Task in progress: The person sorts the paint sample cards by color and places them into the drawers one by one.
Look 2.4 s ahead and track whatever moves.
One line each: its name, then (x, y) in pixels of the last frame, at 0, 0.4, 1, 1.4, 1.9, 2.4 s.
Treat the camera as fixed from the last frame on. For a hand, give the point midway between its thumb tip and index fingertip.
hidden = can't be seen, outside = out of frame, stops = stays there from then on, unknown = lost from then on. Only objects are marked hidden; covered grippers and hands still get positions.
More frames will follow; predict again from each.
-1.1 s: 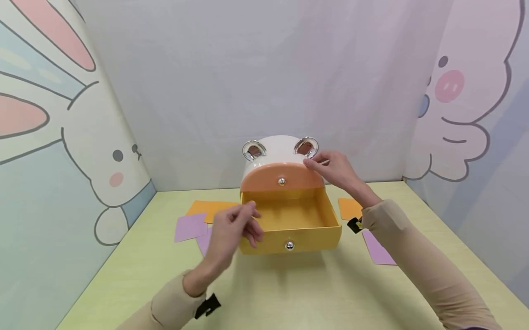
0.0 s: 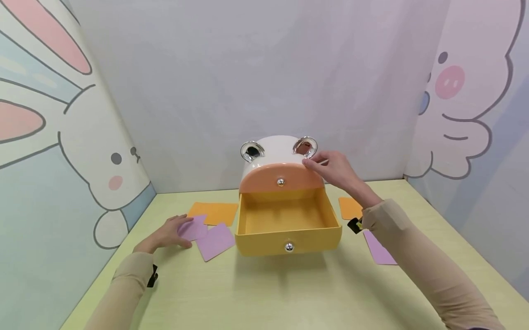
purple paint sample card: (192, 228) (191, 228) (191, 229) (191, 209) (212, 192) hidden
left hand: (189, 236) (187, 234) (186, 231) (187, 213) (210, 198) unknown

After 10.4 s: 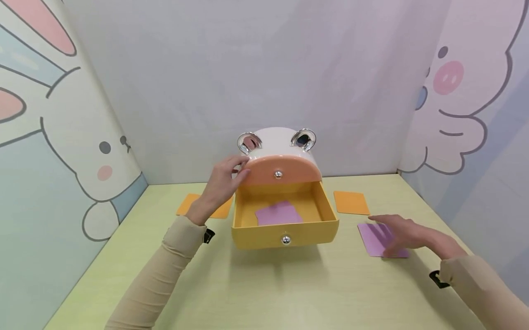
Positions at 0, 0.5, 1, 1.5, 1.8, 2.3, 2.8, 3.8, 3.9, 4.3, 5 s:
purple paint sample card: (383, 240) (382, 240) (379, 236) (367, 216) (358, 208) (350, 194) (338, 187) (310, 193) (309, 193) (302, 195) (290, 212)
right hand: (380, 240) (383, 245) (379, 238) (368, 219) (360, 210) (354, 197) (342, 194) (315, 200) (314, 201) (307, 204) (305, 204)

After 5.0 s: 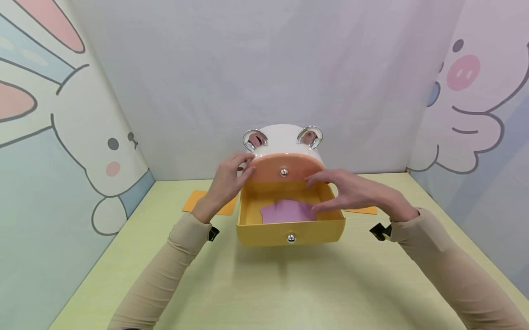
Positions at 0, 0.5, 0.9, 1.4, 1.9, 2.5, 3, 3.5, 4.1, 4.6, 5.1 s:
yellow drawer: (290, 217) (290, 217) (290, 217) (290, 217) (290, 217) (290, 218) (290, 214) (287, 207) (286, 196) stops
right hand: (311, 203) (316, 195) (317, 211) (290, 267) (285, 247) (286, 247) (285, 241) (284, 232) (284, 215) (282, 204) (281, 215)

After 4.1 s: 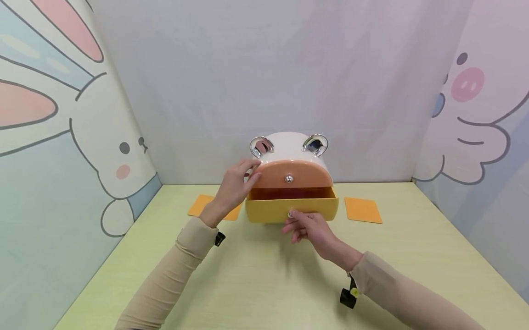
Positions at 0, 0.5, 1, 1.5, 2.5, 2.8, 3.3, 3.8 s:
gray-green drawer: hidden (285, 218) (285, 218) (289, 218) (290, 223) (292, 228) (293, 236) (292, 238)
right hand: (288, 220) (287, 209) (285, 220) (286, 227) (287, 241) (287, 249) (290, 263) (290, 271)

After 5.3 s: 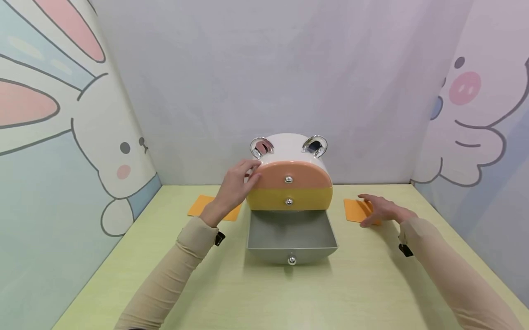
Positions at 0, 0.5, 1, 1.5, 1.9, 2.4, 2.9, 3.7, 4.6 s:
orange paint sample card: (362, 212) (361, 215) (359, 217) (360, 222) (339, 224) (322, 224) (312, 227) (295, 236) (295, 236)
right hand: (362, 212) (362, 214) (361, 218) (361, 225) (343, 227) (325, 227) (314, 230) (319, 171) (316, 169)

